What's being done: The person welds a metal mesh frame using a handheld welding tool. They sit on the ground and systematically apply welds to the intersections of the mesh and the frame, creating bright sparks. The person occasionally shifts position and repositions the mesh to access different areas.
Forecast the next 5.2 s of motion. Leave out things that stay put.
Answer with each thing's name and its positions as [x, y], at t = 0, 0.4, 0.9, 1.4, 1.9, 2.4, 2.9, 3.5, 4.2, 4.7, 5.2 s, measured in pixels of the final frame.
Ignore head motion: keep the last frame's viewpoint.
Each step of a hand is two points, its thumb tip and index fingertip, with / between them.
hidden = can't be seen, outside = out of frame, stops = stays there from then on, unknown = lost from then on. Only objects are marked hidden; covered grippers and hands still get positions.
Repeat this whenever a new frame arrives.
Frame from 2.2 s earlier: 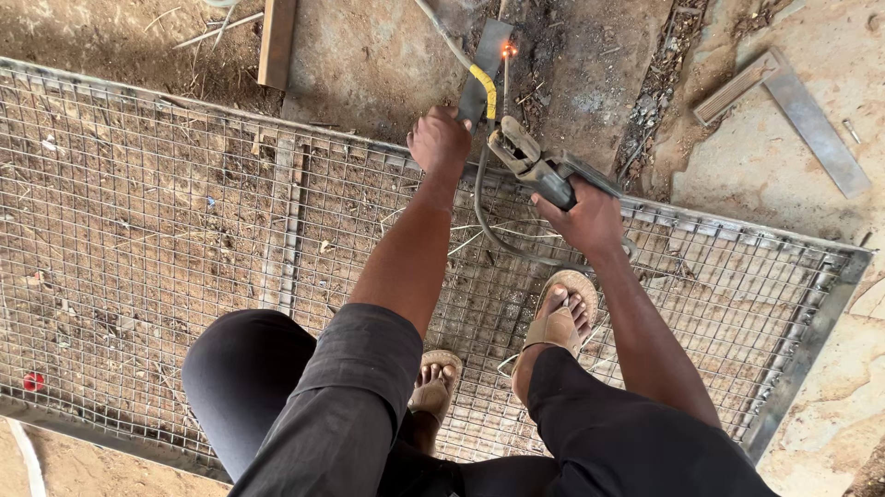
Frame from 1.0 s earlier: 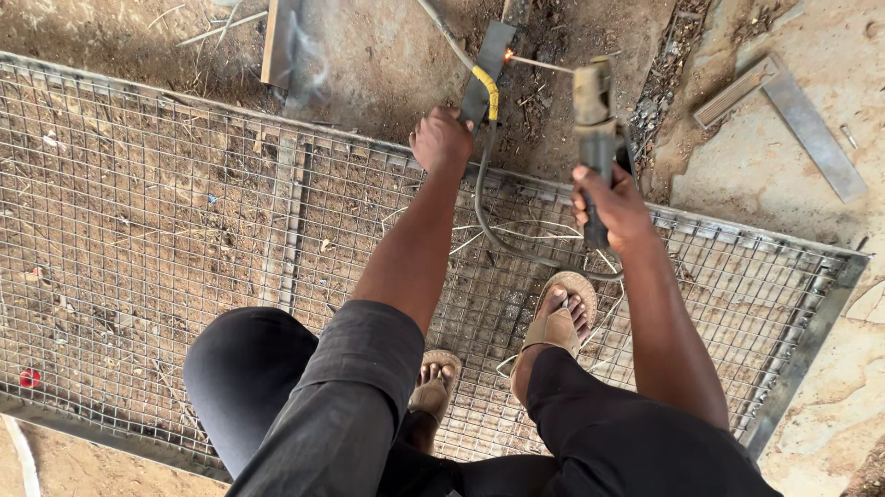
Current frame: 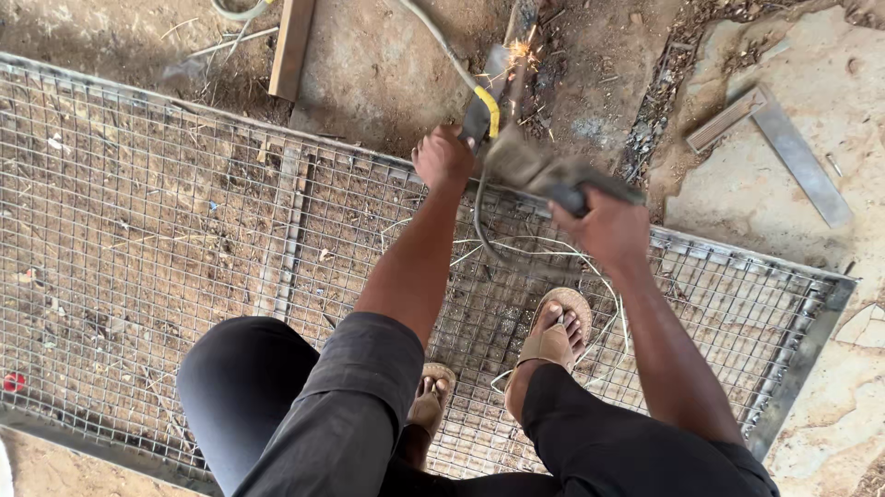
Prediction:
welding electrode holder: [545, 174] [540, 188] [534, 190] [534, 184] [538, 183] [538, 184] [538, 182] [561, 186] [527, 289] [568, 296] [814, 473]
flat metal bar: [487, 94] [489, 92] [484, 102] [488, 92] [490, 92] [489, 99] [487, 100] [486, 95] [459, 163] stops
welding cable with yellow tape: [489, 106] [489, 106] [489, 106] [489, 106] [489, 106] [489, 106] [489, 106] [489, 106] [489, 106] [489, 106] [499, 122]
left hand: [466, 139]/[458, 131] [466, 137]/[459, 129] [459, 134]/[457, 133] [472, 137]/[457, 133] [468, 139]/[461, 131] [466, 136]/[459, 128] [469, 138]/[459, 129] [473, 141]/[458, 130] [466, 137]/[442, 115] [465, 104]/[444, 100] [438, 89]/[423, 91]
right hand: [557, 211]/[580, 210] [546, 224]/[572, 208] [539, 226]/[565, 211] [534, 216]/[563, 200] [539, 217]/[565, 204] [537, 219]/[568, 197] [538, 219]/[566, 195] [555, 213]/[573, 193] [517, 323]/[547, 321] [552, 326]/[565, 307] outside/[797, 446]

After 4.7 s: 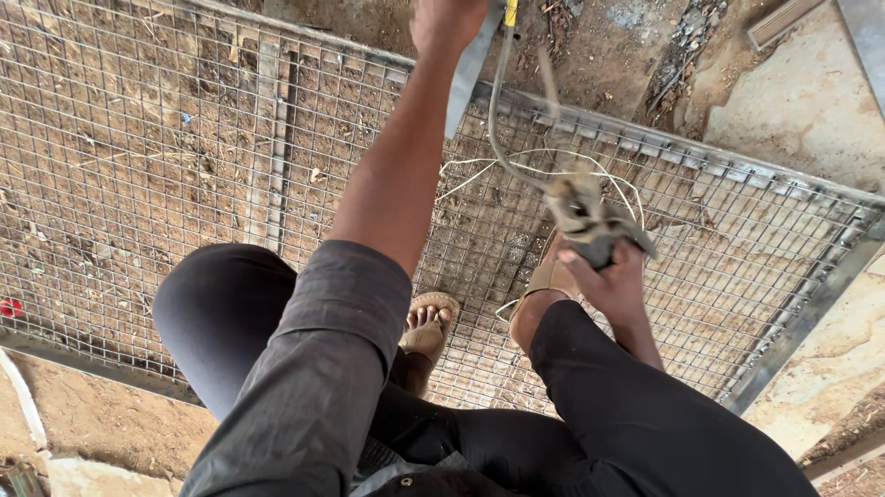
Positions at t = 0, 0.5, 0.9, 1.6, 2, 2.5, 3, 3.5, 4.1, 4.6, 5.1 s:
welding electrode holder: [586, 224] [839, 409] [843, 422] [606, 214] [565, 195] [541, 171] [545, 181] [544, 181] [542, 178] [595, 196] [601, 203]
welding cable with yellow tape: [510, 12] [518, 12] [492, 18] [322, 185] stops
left hand: outside outside outside [400, 132]/[390, 121] [450, 126]/[383, 125] [456, 123]/[370, 131] [455, 120]/[366, 123] [453, 113]/[368, 120] [445, 116]/[362, 121] [452, 119]/[368, 121] [387, 151]/[367, 141]
right hand: [567, 255]/[581, 235] outside/[824, 382] outside/[859, 405] [594, 256]/[606, 241] [553, 238]/[579, 231] [536, 213]/[563, 212] [542, 221]/[560, 222] [541, 221]/[561, 217] [543, 219]/[557, 219] [579, 238]/[595, 237] [588, 242]/[603, 241]

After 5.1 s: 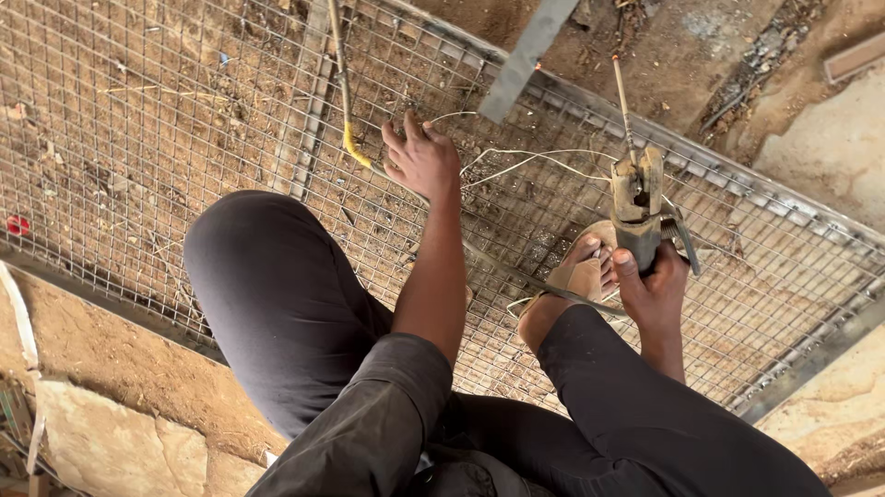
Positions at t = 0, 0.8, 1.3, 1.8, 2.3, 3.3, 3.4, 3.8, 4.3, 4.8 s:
welding electrode holder: [637, 214] [615, 211] [625, 207] [612, 236] [605, 255] [658, 274] [653, 275] [655, 272] [634, 261] [637, 255]
left hand: [423, 126]/[403, 112] [423, 139]/[408, 114] [391, 134]/[336, 115] [430, 150]/[391, 127] [511, 190]/[490, 157] [545, 203]/[535, 170] [549, 204]/[534, 170] [547, 210]/[535, 170] stops
right hand: [619, 252]/[631, 252] [598, 247]/[625, 246] [603, 247]/[636, 242] [601, 270]/[635, 262] [598, 289]/[630, 288] [635, 304]/[656, 314] [631, 303]/[650, 314] [634, 298]/[657, 305] [613, 292]/[643, 293] [615, 290]/[650, 287]

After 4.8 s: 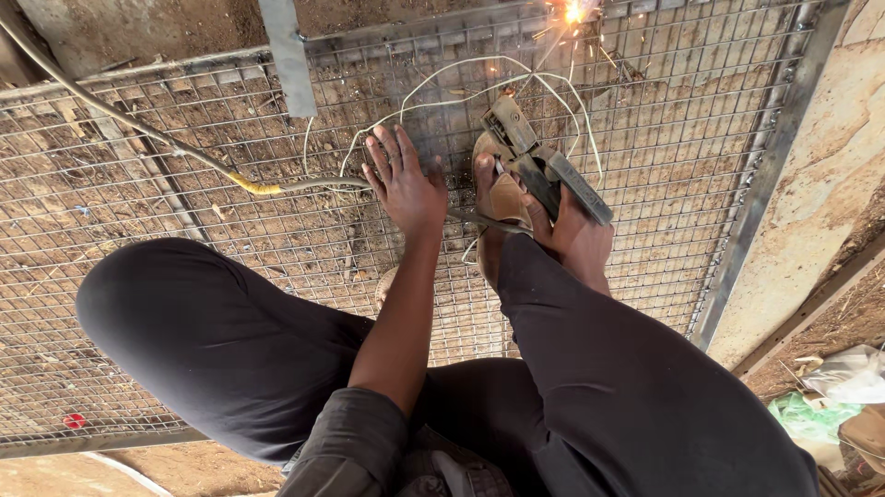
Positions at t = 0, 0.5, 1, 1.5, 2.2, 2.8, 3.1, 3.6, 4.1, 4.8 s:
welding electrode holder: [526, 152] [528, 151] [530, 147] [516, 166] [466, 123] outside outside hidden hidden hidden
welding cable with yellow tape: [254, 186] [254, 186] [254, 186] [254, 186] [254, 186] [245, 184] [271, 135] outside outside outside
left hand: [437, 158]/[394, 126] [436, 157]/[394, 126] [436, 157]/[395, 125] [435, 152]/[397, 126] [427, 164]/[392, 130] [400, 455]/[423, 376] outside unknown
right hand: [523, 199]/[557, 173] [524, 196]/[558, 166] [528, 197]/[562, 167] [520, 210]/[545, 182] [472, 185]/[499, 138] outside outside unknown

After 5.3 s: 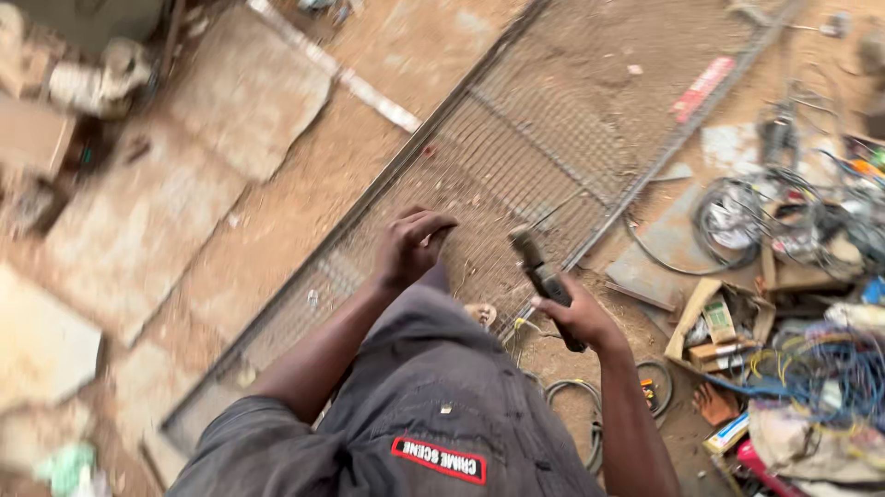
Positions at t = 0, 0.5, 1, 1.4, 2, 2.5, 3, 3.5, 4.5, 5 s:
welding electrode holder: [542, 280] [556, 219] [525, 109] [528, 85] [558, 78] [658, 97] [667, 145] [642, 160] [586, 205] [593, 197]
welding cable with yellow tape: [521, 323] hidden hidden hidden hidden hidden [615, 190] [602, 194] [553, 232] [550, 216]
left hand: [451, 228]/[454, 223] [462, 162]/[462, 153] [502, 25]/[498, 12] outside outside [609, 125]/[605, 136] [633, 157]/[636, 145] [612, 156]/[612, 153] [566, 222]/[564, 219] [575, 211]/[575, 206]
right hand: [537, 308]/[552, 276] [550, 244]/[552, 232] [537, 138]/[545, 107] [543, 113]/[547, 74] [562, 104]/[563, 88] [643, 110]/[646, 110] [664, 140]/[666, 141] [643, 145]/[636, 155] [588, 197]/[602, 207] [591, 190]/[608, 205]

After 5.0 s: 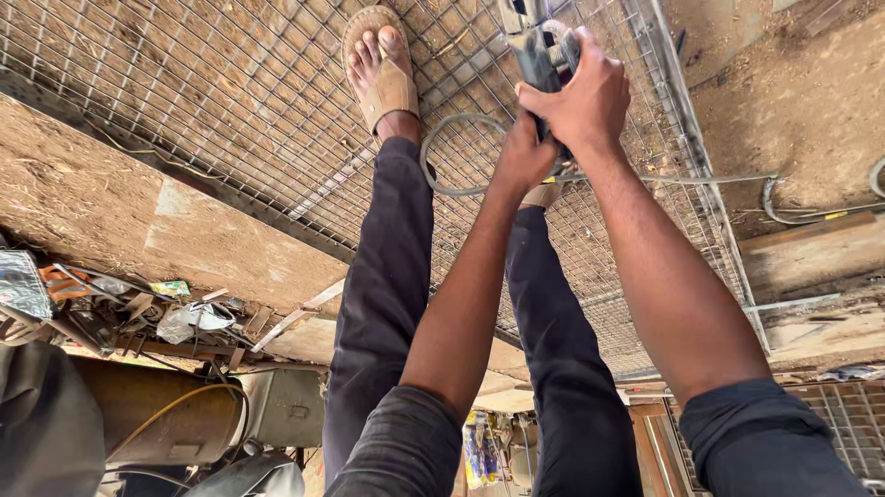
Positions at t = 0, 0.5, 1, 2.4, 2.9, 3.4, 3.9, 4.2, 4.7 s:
welding electrode holder: [536, 52] [522, 29] [523, 18] outside outside outside hidden hidden hidden
welding cable with yellow tape: [550, 179] [539, 179] [540, 177] outside outside hidden hidden hidden hidden
left hand: [560, 126]/[542, 91] [539, 93]/[517, 72] [543, 86]/[519, 67] [387, 8]/outside outside outside unknown
right hand: [523, 89]/[580, 29] [502, 44]/[547, 6] [499, 43]/[544, 7] outside outside unknown

